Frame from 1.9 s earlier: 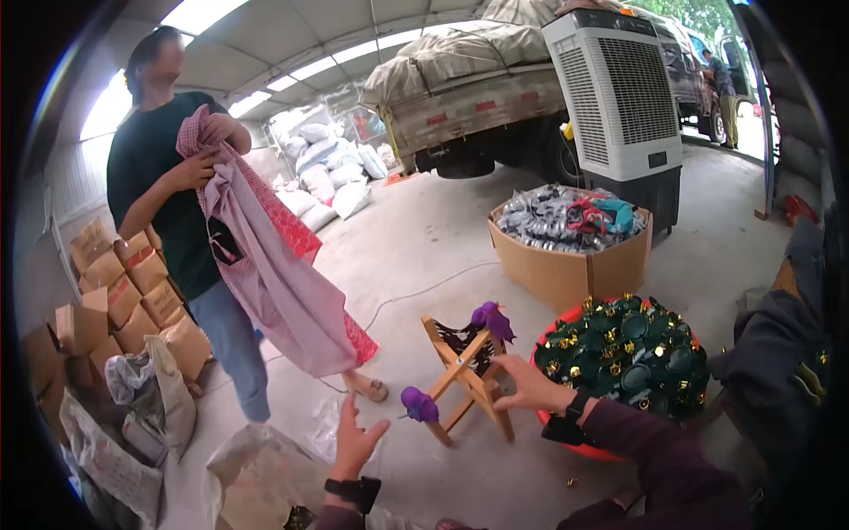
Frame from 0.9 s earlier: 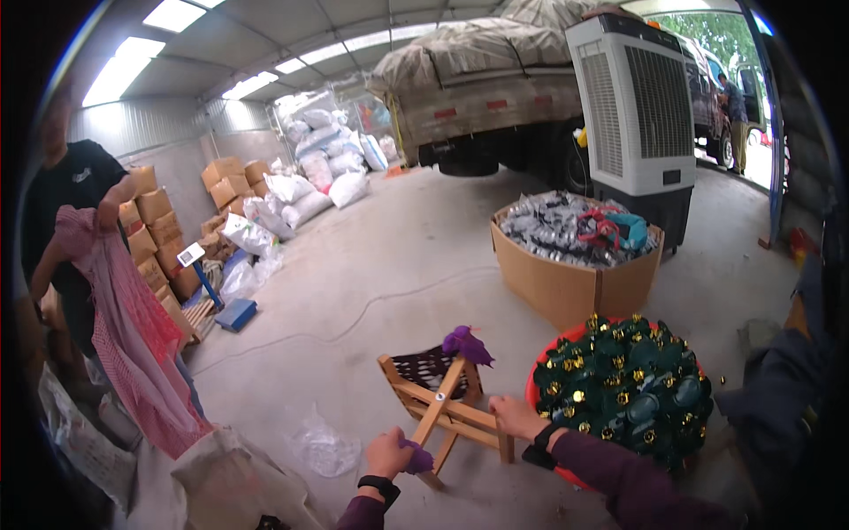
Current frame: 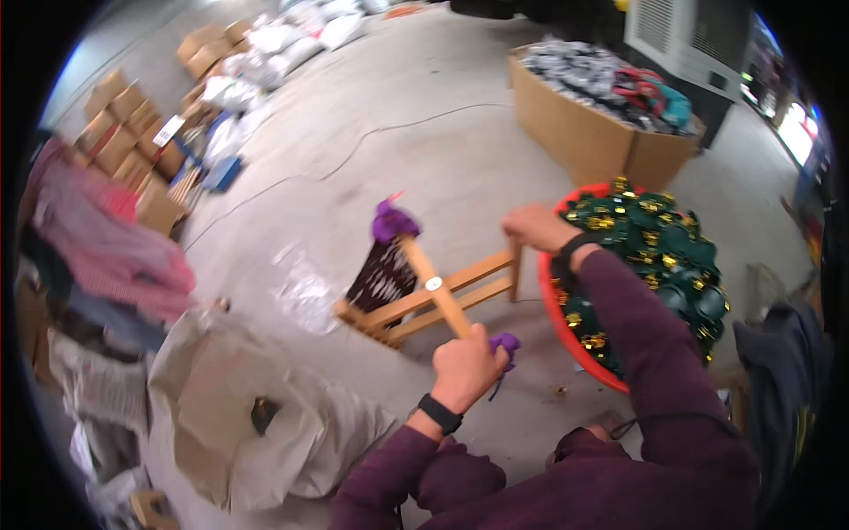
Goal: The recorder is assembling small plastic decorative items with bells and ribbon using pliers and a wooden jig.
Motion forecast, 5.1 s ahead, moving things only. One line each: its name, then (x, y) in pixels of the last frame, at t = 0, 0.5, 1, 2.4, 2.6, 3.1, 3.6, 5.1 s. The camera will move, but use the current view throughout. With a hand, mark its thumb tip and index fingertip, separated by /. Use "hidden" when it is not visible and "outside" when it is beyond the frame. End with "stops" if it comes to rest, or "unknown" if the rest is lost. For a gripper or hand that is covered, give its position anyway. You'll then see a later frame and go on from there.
green plastic disc with gold flower: hidden hidden hidden (805, 384) hidden (608, 432) (573, 421) (417, 379)
left hand: (500, 346)/(480, 343) (476, 325)/(453, 327) (468, 318)/(445, 313) (486, 427)/(488, 400) (506, 418)/(509, 392) (600, 415)/(611, 379) (561, 412)/(570, 391) (451, 356)/(448, 336)
right hand: (516, 235)/(510, 234) (568, 349)/(569, 326) unknown

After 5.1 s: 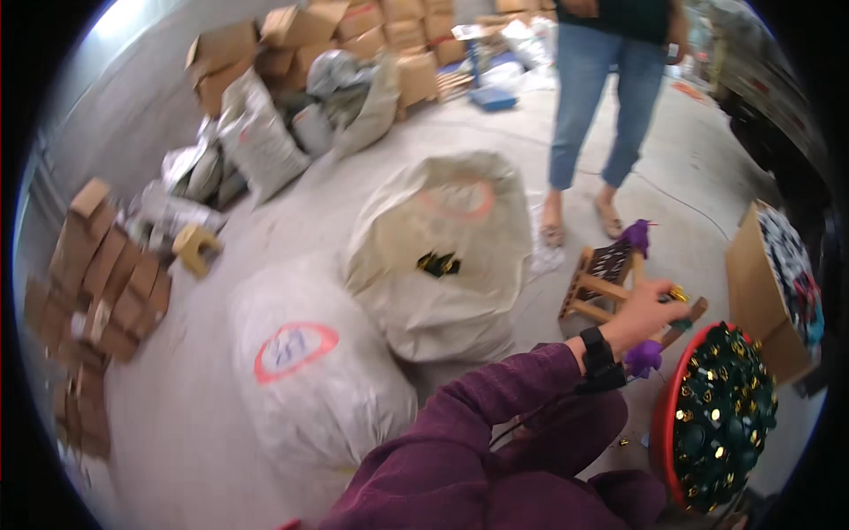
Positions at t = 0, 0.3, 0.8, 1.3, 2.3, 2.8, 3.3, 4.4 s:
pliers with yellow-green handles: hidden (680, 471) (648, 479) (650, 474) hidden hidden hidden (720, 373)
green plastic disc with gold flower: (677, 299) (630, 403) (618, 406) (639, 404) hidden hidden (267, 291) (679, 418)
left hand: (682, 310)/(680, 304) (631, 417)/(632, 394) (620, 421)/(626, 397) (638, 413)/(642, 392) (252, 130)/(240, 145) (227, 408)/(226, 414) (263, 297)/(268, 292) (682, 422)/(689, 417)
right hand: (714, 526)/(725, 520) (667, 488)/(679, 473) (631, 486)/(645, 486) (659, 470)/(657, 459) (653, 452)/(661, 441) (657, 442)/(668, 427) (661, 440)/(669, 424) (728, 366)/(722, 351)

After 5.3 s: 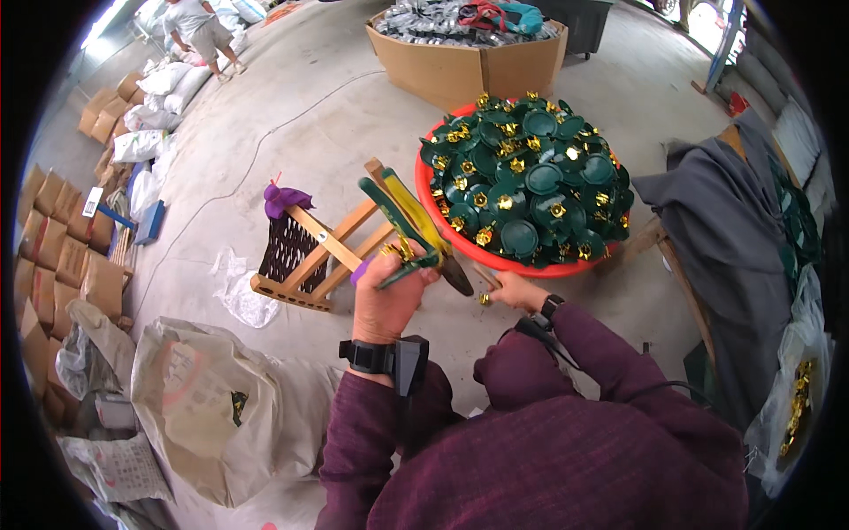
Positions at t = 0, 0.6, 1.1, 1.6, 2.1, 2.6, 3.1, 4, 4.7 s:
pliers with yellow-green handles: (418, 228) (461, 253) (506, 295) (495, 322) (508, 316) stops
short wooden stick: (486, 276) (452, 339) stops
green plastic disc with gold flower: (403, 262) (442, 277) (352, 274) (385, 262) (390, 262) (387, 255) hidden hidden hidden
small gold flower piece: (486, 301) (486, 301) (486, 301) (486, 301) (467, 301) hidden hidden hidden hidden
left hand: (388, 257)/(418, 248) (429, 269)/(454, 270) (351, 273)/(348, 260) (392, 267)/(378, 253) (399, 269)/(385, 256) (399, 259)/(387, 246) (362, 266)/(358, 245) (389, 251)/(383, 245) (378, 254)/(368, 243)
right hand: (490, 298)/(492, 291) (458, 239)/(433, 242) (532, 318)/(526, 293) (509, 332)/(509, 315) (467, 305)/(464, 302) (800, 329)/(808, 329) (739, 280)/(745, 269) unknown

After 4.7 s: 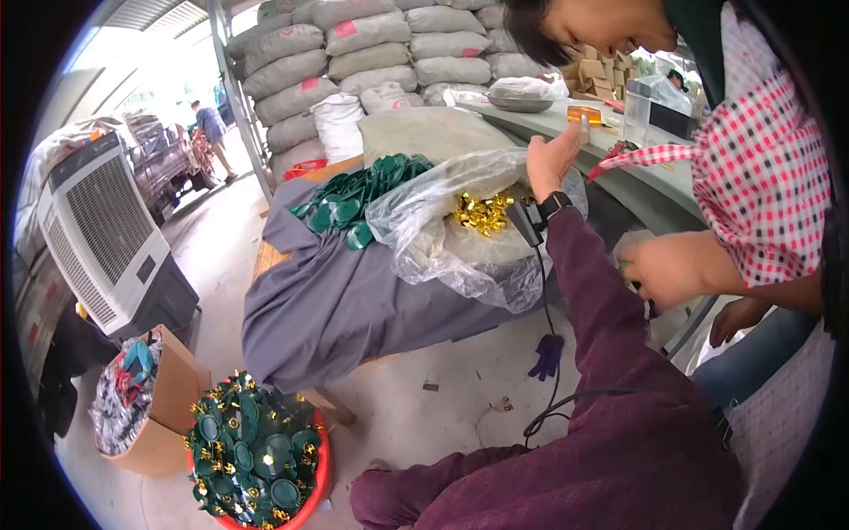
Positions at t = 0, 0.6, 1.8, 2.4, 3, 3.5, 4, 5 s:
pliers with yellow-green handles: (366, 507) (366, 507) (366, 507) (366, 507) (366, 507) (366, 507) (350, 512) (314, 522)
right hand: (542, 132)/(576, 117) (452, 209)/(461, 184) (309, 488)/(296, 487) (377, 493)/(376, 491) outside outside outside (332, 523)/(319, 523)

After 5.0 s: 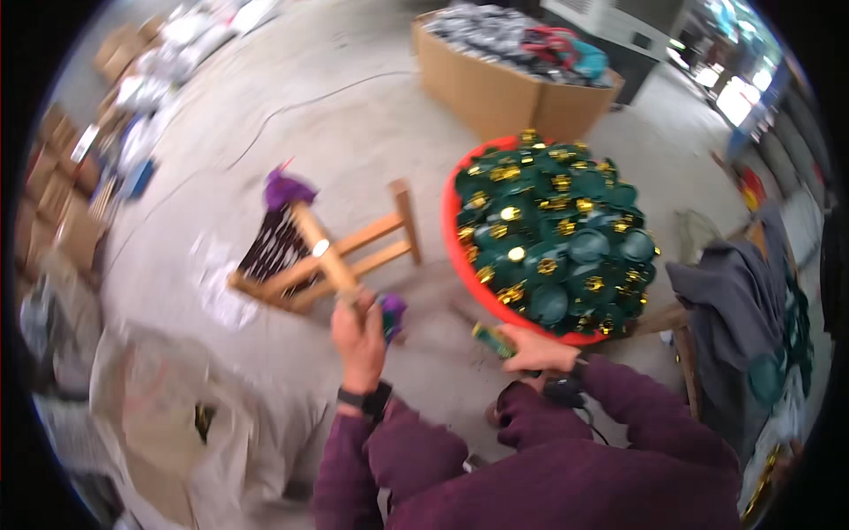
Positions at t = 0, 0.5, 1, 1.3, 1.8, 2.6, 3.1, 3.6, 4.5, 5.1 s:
pliers with yellow-green handles: (488, 337) (376, 324) (382, 303) (333, 348) (718, 302) (638, 270) (308, 345) (476, 122) (586, 184) (682, 268)
short wooden stick: (358, 310) (342, 327) (335, 314) (272, 411) (637, 276) (527, 284) (293, 333) (332, 316) (486, 245) (610, 248)
green plastic disc with gold flower: hidden hidden hidden hidden hidden (357, 317) (368, 322) (378, 326) hidden hidden
left hand: (372, 311)/(369, 301) (374, 314)/(364, 308) (375, 313)/(364, 304) (342, 333)/(330, 321) (372, 311)/(371, 280) (363, 317)/(353, 307) (383, 324)/(369, 303) (374, 313)/(364, 300) (172, 394)/(149, 385) (521, 325)/(529, 315)
right hand: (502, 367)/(491, 345) (483, 338)/(416, 269) (444, 345)/(414, 287) (393, 352)/(361, 317) (636, 307)/(673, 261) (557, 299)/(578, 244) (370, 327)/(344, 297) (459, 251)/(433, 173) (540, 253)/(553, 188) (624, 286)/(652, 246)

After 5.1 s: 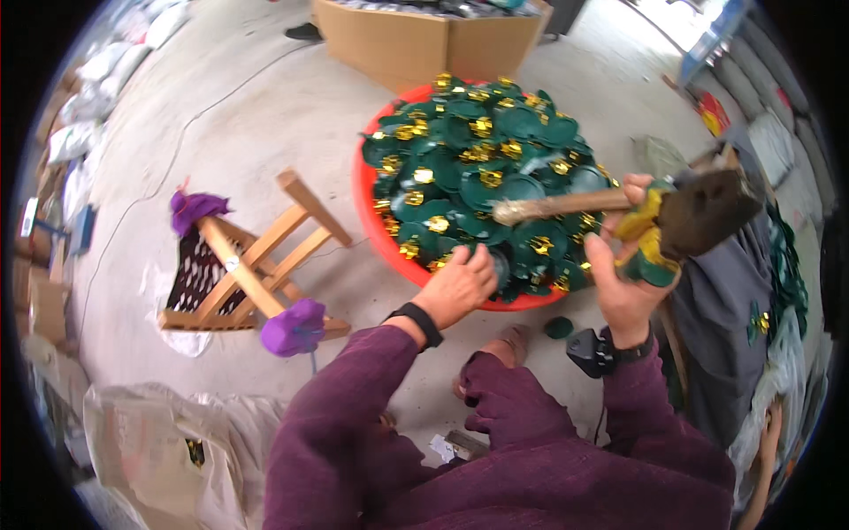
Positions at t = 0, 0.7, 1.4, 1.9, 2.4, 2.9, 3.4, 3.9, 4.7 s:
pliers with yellow-green handles: (674, 225) (277, 273) (220, 358) (236, 343) (453, 127) (676, 197) (649, 193) (233, 339) (326, 375)
short wooden stick: (564, 205) (263, 327) hidden hidden (339, 234) (564, 188) (529, 197) hidden hidden
green plastic disc with gold flower: (492, 269) (292, 317) (316, 339) (220, 400) (159, 439) hidden hidden hidden hidden
green plastic disc with gold flower: hidden hidden hidden hidden hidden (422, 244) (380, 237) (301, 326) hidden
left hand: (480, 286)/(489, 274) (272, 318)/(280, 322) (305, 304)/(297, 294) (310, 301)/(302, 287) (163, 422)/(149, 416) (415, 254)/(416, 239) (375, 249)/(368, 236) (302, 324)/(289, 304) (284, 296)/(281, 285)
right hand: (595, 243)/(630, 192) (318, 292)/(269, 247) (281, 329)/(204, 317) (299, 352)/(235, 324) (411, 244)/(401, 154) (596, 229)/(634, 175) (569, 232)/(595, 177) (293, 336)/(230, 303) (395, 388)/(379, 358)

